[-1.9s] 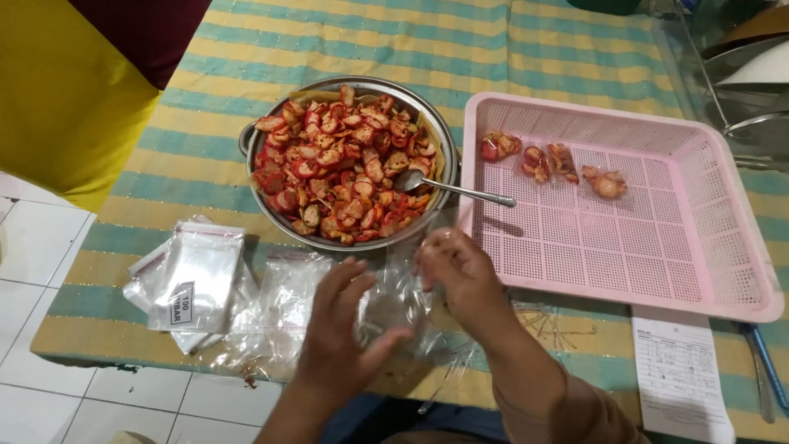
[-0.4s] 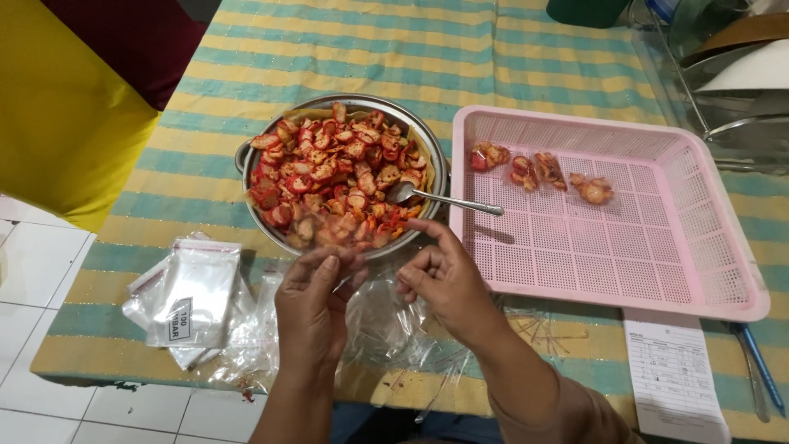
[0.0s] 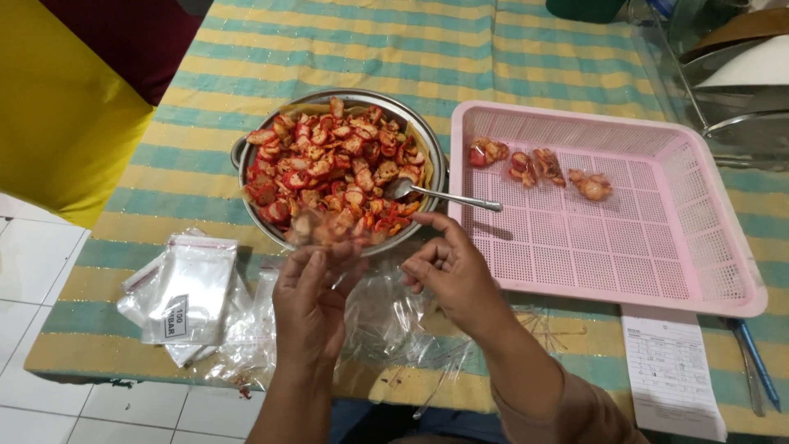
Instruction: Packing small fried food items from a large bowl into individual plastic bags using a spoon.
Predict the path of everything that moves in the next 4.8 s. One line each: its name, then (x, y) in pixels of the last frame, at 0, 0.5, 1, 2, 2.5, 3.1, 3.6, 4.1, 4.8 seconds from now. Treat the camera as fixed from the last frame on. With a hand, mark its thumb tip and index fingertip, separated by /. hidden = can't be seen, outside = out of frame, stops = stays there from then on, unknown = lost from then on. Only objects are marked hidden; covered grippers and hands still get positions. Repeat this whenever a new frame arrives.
small clear plastic bag: (330, 239) (293, 238) (292, 233) (353, 222) (350, 229) (340, 231) (357, 227) (355, 237) (299, 240)
left hand: (322, 254)/(326, 252) (277, 247)/(278, 250) (272, 238)/(271, 240) (325, 235)/(331, 239) (306, 232)/(318, 203) (296, 233)/(311, 196) (331, 235)/(350, 202) (329, 251)/(336, 206) (250, 239)/(241, 205)
right hand: (407, 266)/(413, 219) (420, 365)/(393, 327) (382, 352)/(365, 315) (395, 244)/(404, 231) (411, 241)/(392, 225) (397, 310)/(377, 239) (393, 267)/(360, 227) (385, 288)/(357, 227) (436, 247)/(424, 212)

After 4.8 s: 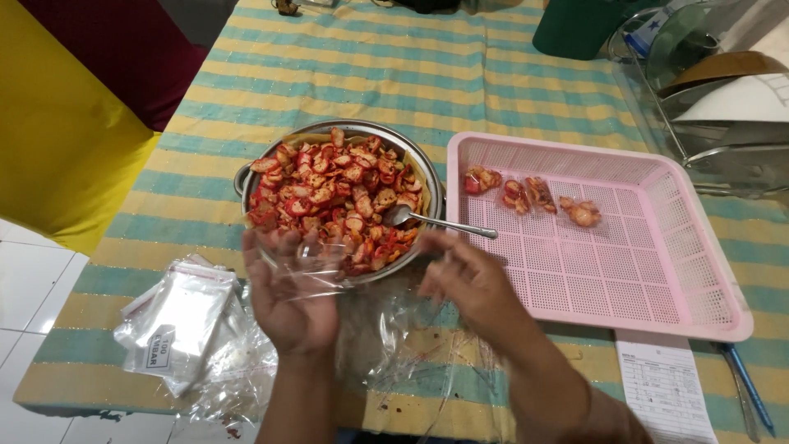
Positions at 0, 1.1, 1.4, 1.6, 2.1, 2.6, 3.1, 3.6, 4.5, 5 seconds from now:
metal spoon: (438, 222) (423, 204) (425, 220) (419, 225) (413, 219) (432, 202) (398, 201) (380, 164) (426, 184) (425, 216)
small clear plastic bag: (302, 264) (288, 260) (291, 260) (295, 260) (296, 246) (310, 226) (323, 225) (313, 202) (306, 221) (304, 226)
left hand: (254, 262)/(246, 229) (243, 263)/(238, 239) (240, 263)/(235, 237) (243, 263)/(239, 237) (245, 250)/(239, 234) (260, 229)/(252, 220) (284, 223)/(276, 214) (278, 224)/(272, 214) (256, 227)/(260, 210) (269, 237)/(266, 223)
right hand: (436, 271)/(424, 236) (435, 213)/(431, 218) (443, 222)/(433, 227) (435, 233)/(423, 238) (444, 219)/(431, 220) (484, 191)/(463, 195) (430, 188)/(421, 200) (435, 170)/(412, 162) (459, 188)/(445, 190) (442, 225)/(439, 227)

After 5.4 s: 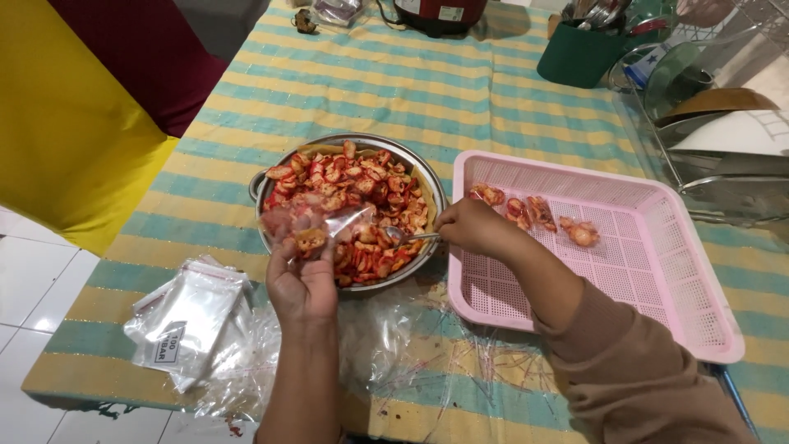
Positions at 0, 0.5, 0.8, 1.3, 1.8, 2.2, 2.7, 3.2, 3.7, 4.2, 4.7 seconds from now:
metal spoon: (428, 236) (431, 226) (455, 204) (428, 203) (385, 197) (415, 191) (407, 192) (412, 197) (423, 198) (411, 197) (405, 194)
small clear plastic bag: (316, 228) (314, 222) (313, 221) (336, 220) (355, 220) (356, 215) (356, 218) (343, 214) (344, 217) stops
left hand: (290, 240)/(281, 226) (291, 235)/(281, 225) (291, 234)/(281, 229) (320, 234)/(308, 225) (341, 229)/(334, 223) (340, 233)/(325, 223) (342, 231)/(336, 227) (328, 229)/(333, 225) (324, 230)/(334, 228) (329, 230)/(344, 229) (335, 234)/(350, 231)
right hand: (444, 239)/(432, 241) (461, 224)/(452, 223) (498, 203)/(483, 201) (464, 196)/(451, 198) (428, 198)/(405, 202) (453, 192)/(441, 196) (448, 197)/(428, 197) (460, 198)/(444, 193) (467, 200)/(452, 195) (451, 198)/(441, 199) (450, 196)/(435, 194)

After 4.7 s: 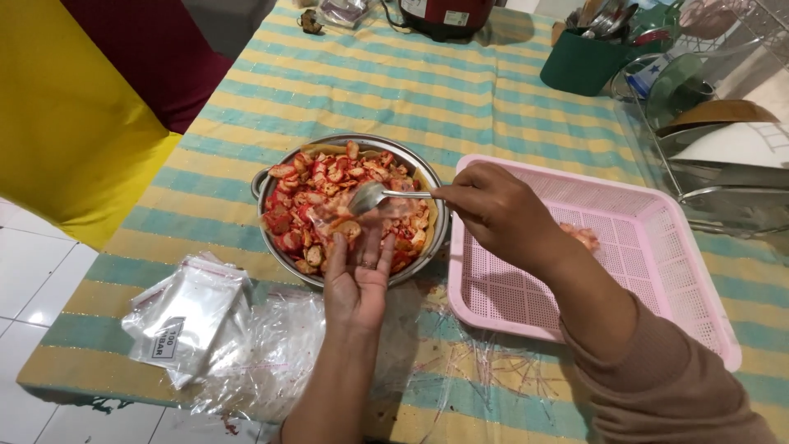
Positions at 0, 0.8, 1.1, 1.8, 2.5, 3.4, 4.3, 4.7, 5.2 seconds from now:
metal spoon: (407, 195) (425, 236) stops
small clear plastic bag: (350, 218) (346, 219) (371, 230) (414, 275) (419, 282) (422, 302) (422, 302) (426, 301) (419, 288)
left hand: (336, 234)/(351, 232) (334, 246)/(337, 232) (372, 250)/(355, 229) (414, 269)/(409, 257) (394, 267)/(390, 272) (391, 287)/(397, 267) (385, 292)/(391, 293) (417, 309)/(402, 293) (410, 312)/(392, 286)
right hand: (451, 199)/(437, 196) (442, 250)/(435, 252) (412, 244)/(416, 221) (427, 253)/(425, 246) (440, 268)/(433, 259) (441, 277)/(435, 278) (450, 281)/(438, 288) (452, 279)/(440, 285) (458, 259)/(439, 243)

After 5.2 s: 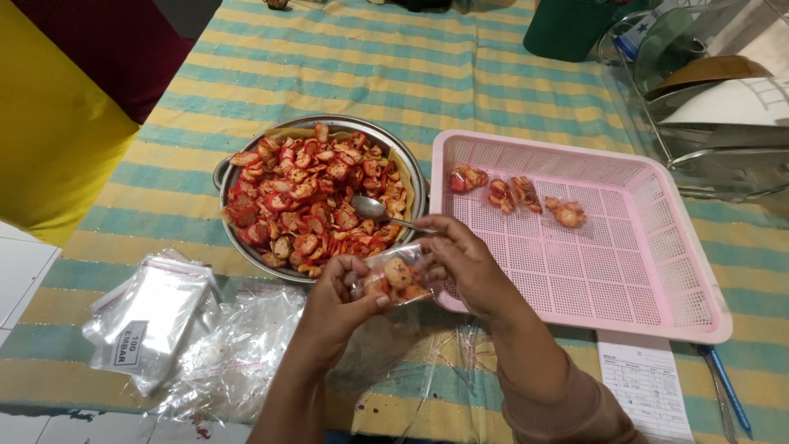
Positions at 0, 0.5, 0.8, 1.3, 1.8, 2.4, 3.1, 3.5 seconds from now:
small clear plastic bag: (394, 276) (390, 271) (393, 271) (393, 275) (393, 275) (493, 198) (511, 184) (511, 184)
left hand: (386, 302)/(367, 276) (390, 298)/(368, 275) (381, 292)/(367, 272) (370, 289)/(366, 271) (360, 292)/(367, 269) (326, 280)/(326, 259) (311, 289)/(312, 267) (293, 293)/(293, 271)
right hand: (434, 243)/(414, 227) (402, 281)/(396, 244) (411, 278)/(399, 241) (418, 277)/(399, 243) (423, 282)/(402, 242) (515, 219)/(510, 180) (531, 308)/(517, 296) outside/(620, 402)

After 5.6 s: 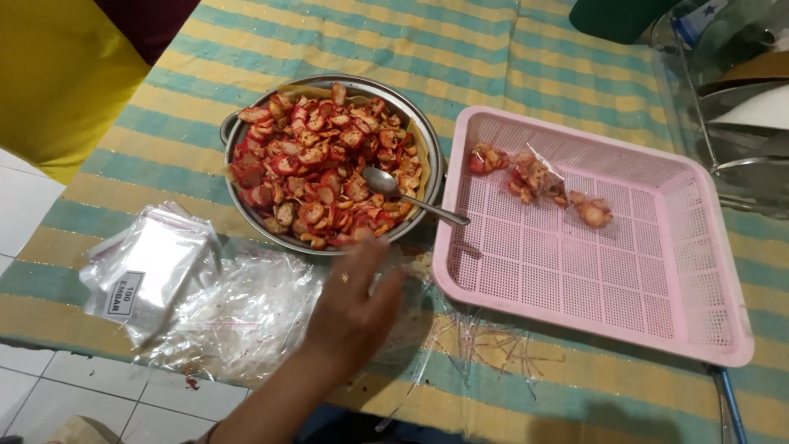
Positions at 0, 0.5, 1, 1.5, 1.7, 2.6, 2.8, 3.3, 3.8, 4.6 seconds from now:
small clear plastic bag: hidden hidden (374, 302) (372, 243) (363, 242) (357, 254) (366, 236) (343, 228) (386, 242) (395, 271)
left hand: (389, 280)/(395, 277) (378, 311)/(375, 282) (348, 312)/(374, 269) (364, 271)/(359, 237) (370, 268)/(296, 209) (360, 254)/(364, 258) (350, 247)/(340, 223) (307, 234)/(332, 207) (359, 248)/(379, 217) (362, 245)/(349, 224)

